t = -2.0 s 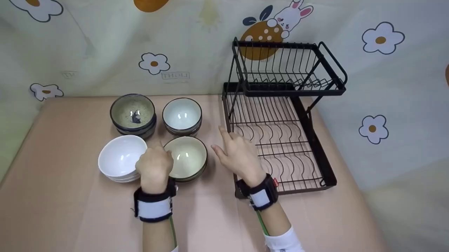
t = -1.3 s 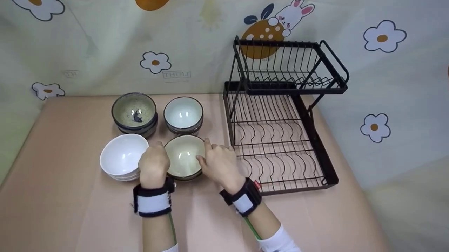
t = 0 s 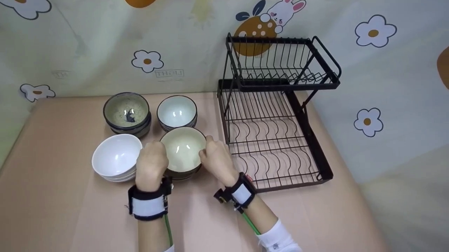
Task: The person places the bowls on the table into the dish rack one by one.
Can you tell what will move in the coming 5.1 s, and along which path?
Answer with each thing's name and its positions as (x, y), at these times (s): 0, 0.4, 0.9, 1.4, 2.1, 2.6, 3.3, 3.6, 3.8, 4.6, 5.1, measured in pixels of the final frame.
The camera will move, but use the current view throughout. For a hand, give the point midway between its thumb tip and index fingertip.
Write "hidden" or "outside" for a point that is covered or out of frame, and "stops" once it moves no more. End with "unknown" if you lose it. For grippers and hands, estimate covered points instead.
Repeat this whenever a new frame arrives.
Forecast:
cream bowl with dark rim: (183, 150) (193, 141) (207, 134) (224, 128) (232, 126) (234, 128) (237, 128) (235, 125) (235, 124) (233, 122) (238, 122)
left hand: (156, 156) (163, 147) (180, 140) (208, 133) (227, 149) (232, 148) (228, 134) (226, 130) (226, 129) (223, 127) (230, 127)
right hand: (202, 148) (213, 138) (227, 132) (241, 128) (247, 128) (253, 124) (245, 117) (234, 122) (231, 127) (224, 130) (229, 129)

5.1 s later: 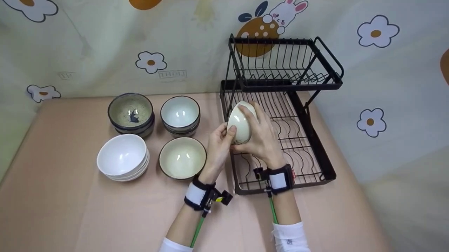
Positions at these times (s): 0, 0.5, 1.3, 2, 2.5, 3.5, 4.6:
cream bowl with dark rim: (241, 122) (251, 121) (256, 121) (251, 112) (245, 108) (238, 102) (239, 102)
left hand: (233, 127) (239, 134) (229, 146) stops
right hand: (232, 129) (244, 126) (251, 125) (246, 115) (240, 108) (232, 103) (231, 101)

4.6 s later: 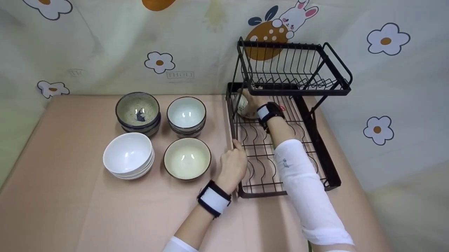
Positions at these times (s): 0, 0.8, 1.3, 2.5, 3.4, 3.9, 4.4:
left hand: (235, 148) (234, 148) (234, 148) (231, 164) (169, 150) (166, 151) unknown
right hand: (237, 103) (240, 101) (238, 123) (234, 156) stops

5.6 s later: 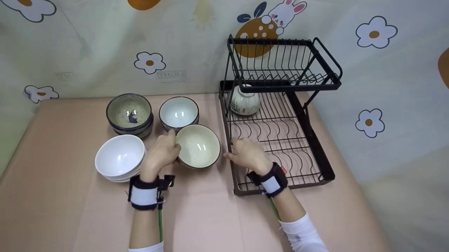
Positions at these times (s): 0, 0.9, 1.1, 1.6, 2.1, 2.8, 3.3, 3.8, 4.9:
cream bowl with dark rim: (198, 146) (210, 127) (213, 127) (218, 126) (226, 125) (230, 125) (236, 125) (262, 122) (267, 112)
left hand: (173, 144) (193, 137) (198, 139) (204, 140) (211, 142) (220, 145) (228, 151) (230, 144) (228, 153)
right hand: (225, 151) (225, 133) (225, 131) (225, 129) (226, 126) (227, 124) (230, 125) (252, 121) (262, 111)

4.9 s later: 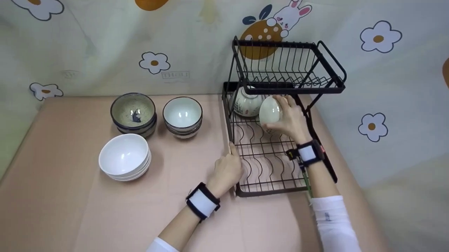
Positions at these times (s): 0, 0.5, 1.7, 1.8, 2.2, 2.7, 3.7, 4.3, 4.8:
cream bowl with dark rim: (271, 114) (274, 110) (275, 106) (274, 106) (274, 105) (272, 102) (273, 100) (278, 100) (278, 100)
right hand: (265, 113) (267, 104) (269, 102) (269, 102) (268, 101) (269, 97) (269, 97) (265, 102) (245, 122)

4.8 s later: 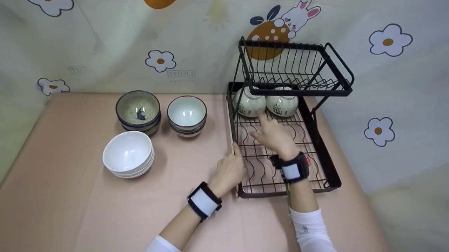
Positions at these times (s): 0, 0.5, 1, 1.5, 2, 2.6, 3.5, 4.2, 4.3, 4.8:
pale blue bowl with dark rim: (187, 112) (187, 112) (187, 112) (187, 112) (187, 113) (187, 113) (199, 116) (230, 129) (233, 131) (240, 133)
left hand: (235, 154) (236, 155) (233, 163) (172, 119) (170, 123) (170, 120) (178, 116) (212, 124) (215, 125) (223, 130)
right hand: (250, 123) (239, 146) (232, 156) (233, 162) (232, 163) (232, 163) (234, 149) (241, 129) (243, 128) (251, 128)

